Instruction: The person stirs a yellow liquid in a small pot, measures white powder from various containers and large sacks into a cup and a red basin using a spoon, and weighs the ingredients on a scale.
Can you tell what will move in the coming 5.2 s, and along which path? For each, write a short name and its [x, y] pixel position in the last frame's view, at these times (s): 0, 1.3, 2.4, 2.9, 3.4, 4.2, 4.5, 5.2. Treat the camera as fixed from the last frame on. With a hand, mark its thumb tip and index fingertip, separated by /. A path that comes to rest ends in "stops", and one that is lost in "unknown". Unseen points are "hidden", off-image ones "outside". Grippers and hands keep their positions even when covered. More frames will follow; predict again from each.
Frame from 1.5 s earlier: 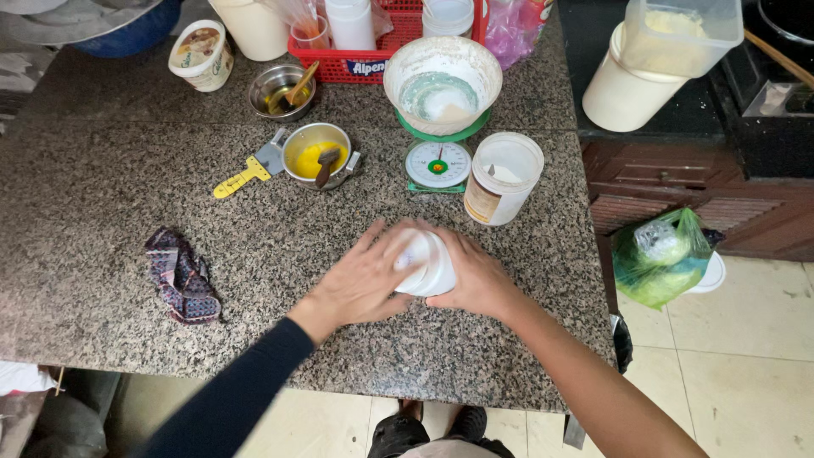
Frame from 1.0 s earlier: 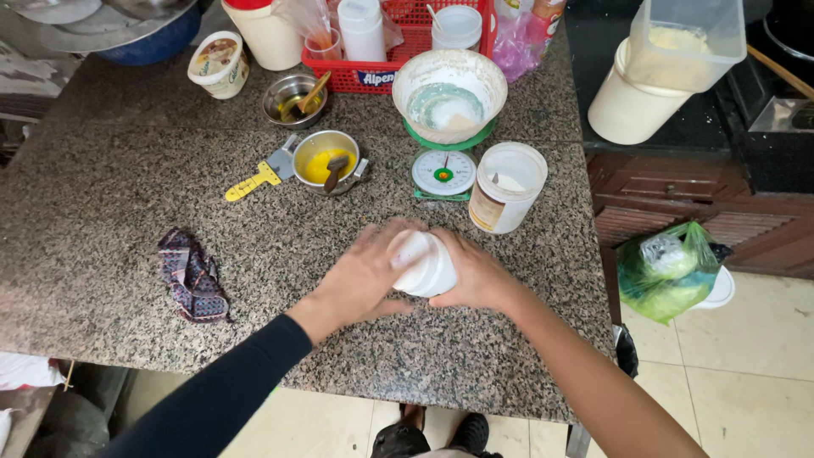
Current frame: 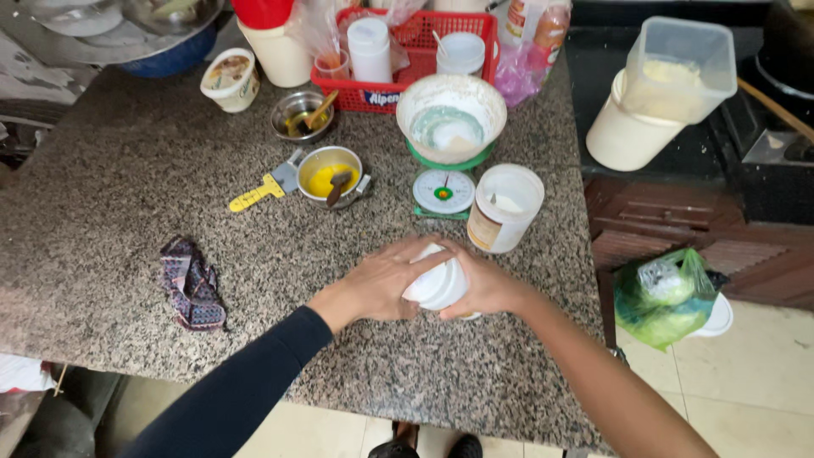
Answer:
white lidded jar with yellow label: [439, 280] outside [463, 11] stops
plain white lidded jar: [369, 51] [369, 51] [386, 50] [422, 16] [423, 26] stops
open white plastic tub of powder: [504, 209] [504, 209] [504, 209] [504, 209] [504, 209] [505, 198] [510, 198] [443, 239]
small metal spoon: [492, 200] hidden hidden hidden hidden hidden hidden [426, 249]
left hand: [423, 314]/[446, 241] outside [389, 55]/[406, 8] [415, 9]/outside outside [511, 184]/[457, 185] [515, 195]/[473, 191] [423, 252]/[409, 265]
right hand: [444, 321]/[441, 236] [487, 39]/[489, 31] [458, 27]/[458, 17] [466, 24]/[467, 20] outside [523, 134]/[525, 129] [523, 181]/[544, 155] [451, 277]/[454, 200]

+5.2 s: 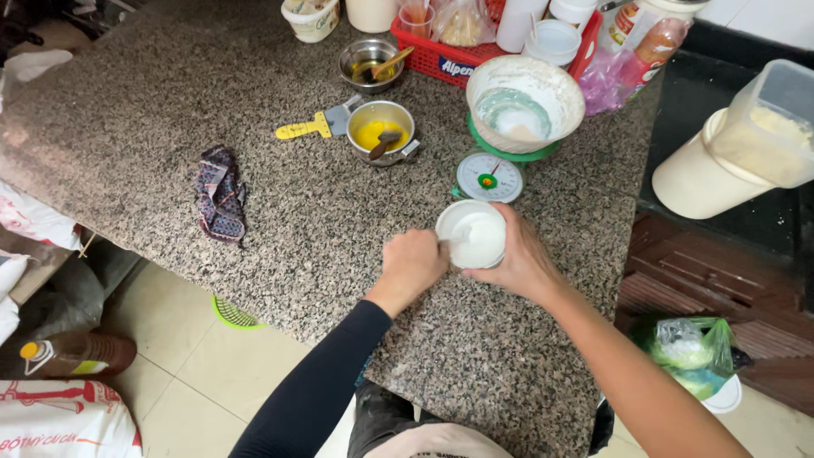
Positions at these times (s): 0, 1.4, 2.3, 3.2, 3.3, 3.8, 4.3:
open white plastic tub of powder: [472, 237] [436, 219] [493, 219] [422, 206] [411, 200] outside [477, 31]
small metal spoon: [453, 242] [417, 225] [483, 88] [400, 202] outside stops
left hand: [448, 244]/[430, 252] [383, 222]/[388, 229] [453, 83]/[450, 96] [397, 203]/[387, 194] [382, 196]/[383, 204] outside [465, 17]/[460, 25]
right hand: [469, 277]/[496, 202] [429, 253]/[456, 181] [478, 227]/[532, 172] [412, 238]/[451, 161] [400, 227]/[434, 150] [502, 20]/[508, 11] [545, 39]/[552, 38]

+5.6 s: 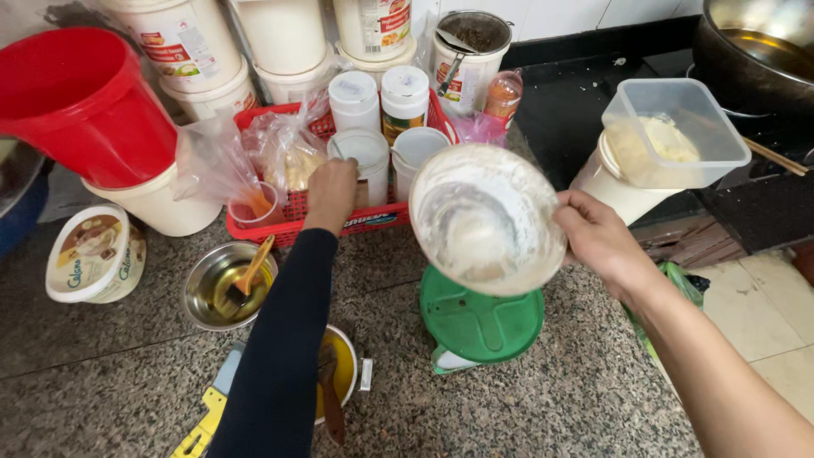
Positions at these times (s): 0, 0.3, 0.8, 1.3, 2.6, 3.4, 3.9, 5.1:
flour-dusted white plastic bowl: [487, 219] [496, 208] [505, 209] [759, 404] hidden hidden hidden hidden
left hand: [351, 172]/[350, 172] [359, 175]/[355, 176] [371, 184]/[356, 154] [662, 387]/[612, 334] unknown
right hand: [555, 209]/[543, 212] [567, 209]/[554, 215] [578, 211]/[561, 216] outside/[792, 378] unknown

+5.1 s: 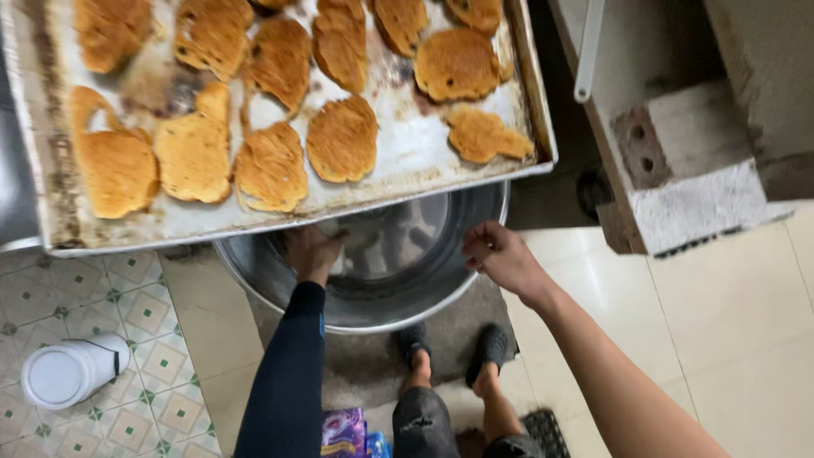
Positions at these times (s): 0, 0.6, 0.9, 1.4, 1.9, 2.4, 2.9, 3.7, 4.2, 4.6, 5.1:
flour-dusted white plastic bowl: [350, 238] [357, 232] [361, 228] [367, 223] [688, 401] outside outside outside hidden hidden outside
left hand: [351, 238]/[308, 216] [363, 209]/[327, 204] [367, 212]/[322, 203] [373, 226]/[321, 218] [639, 385]/[607, 330] outside outside unknown
right hand: [476, 244]/[469, 244] [507, 234]/[500, 234] [507, 237]/[501, 235] [516, 251]/[509, 248] outside/[796, 380] outside unknown

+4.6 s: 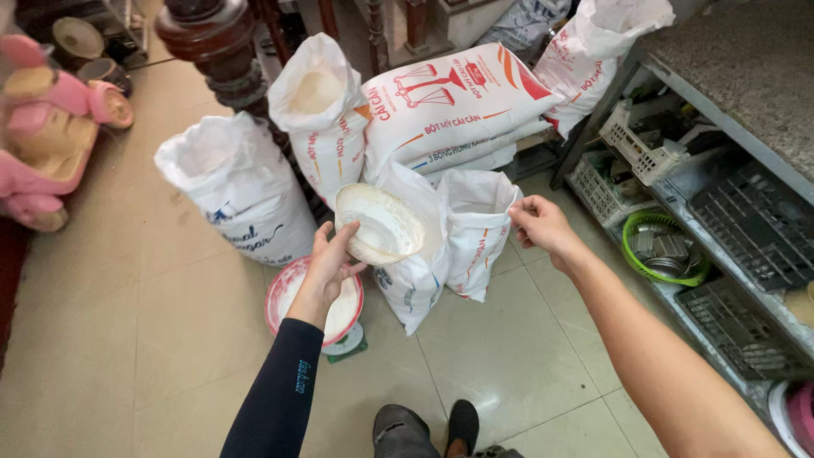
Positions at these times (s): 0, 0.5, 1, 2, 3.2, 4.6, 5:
flour-dusted white plastic bowl: [379, 224] [395, 193] [388, 195] hidden hidden hidden hidden
steel scooping bowl: hidden [204, 156] [204, 156] [204, 156] [229, 157] [203, 152] [201, 192]
left hand: [355, 223]/[327, 222] [404, 196]/[381, 173] [403, 184]/[403, 167] [211, 157]/[213, 145] [223, 168]/[226, 152] [182, 166]/[191, 166] [179, 209]/[189, 210]
right hand: [512, 211]/[513, 215] [496, 181]/[496, 187] [468, 197]/[465, 201] [297, 134]/[298, 142] [236, 168]/[243, 176] [303, 157]/[306, 170] [340, 196]/[342, 208]

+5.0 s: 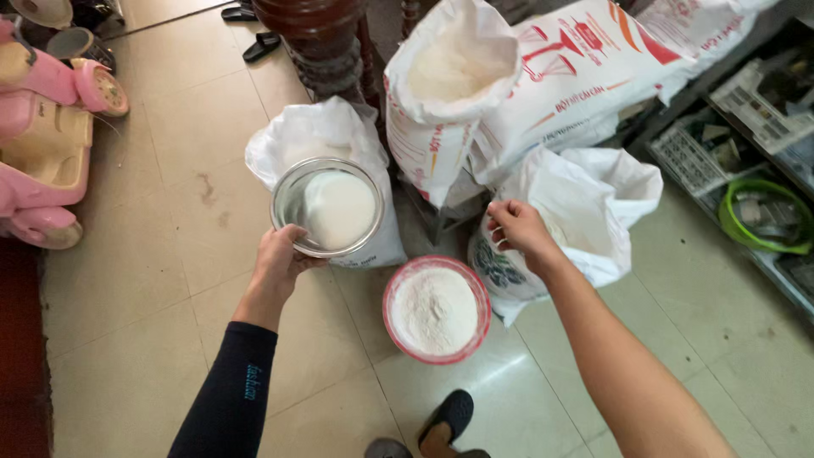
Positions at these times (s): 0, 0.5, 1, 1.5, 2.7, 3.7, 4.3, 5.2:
steel scooping bowl: [327, 207] [397, 326] [422, 313] [429, 286] [427, 257] [434, 261] [423, 260] [408, 262]
left hand: [301, 230]/[308, 228] [370, 347]/[374, 335] [399, 329]/[399, 315] [411, 295]/[411, 279] [409, 259]/[408, 236] [415, 260]/[417, 236] [405, 263]/[404, 238] [394, 278]/[395, 269]
right hand: [491, 206]/[491, 219] [593, 321]/[593, 326] [569, 321]/[566, 330] [521, 304]/[521, 308] [506, 294]/[508, 300] [503, 296]/[503, 300] [499, 295]/[500, 300] [499, 293]/[497, 294]

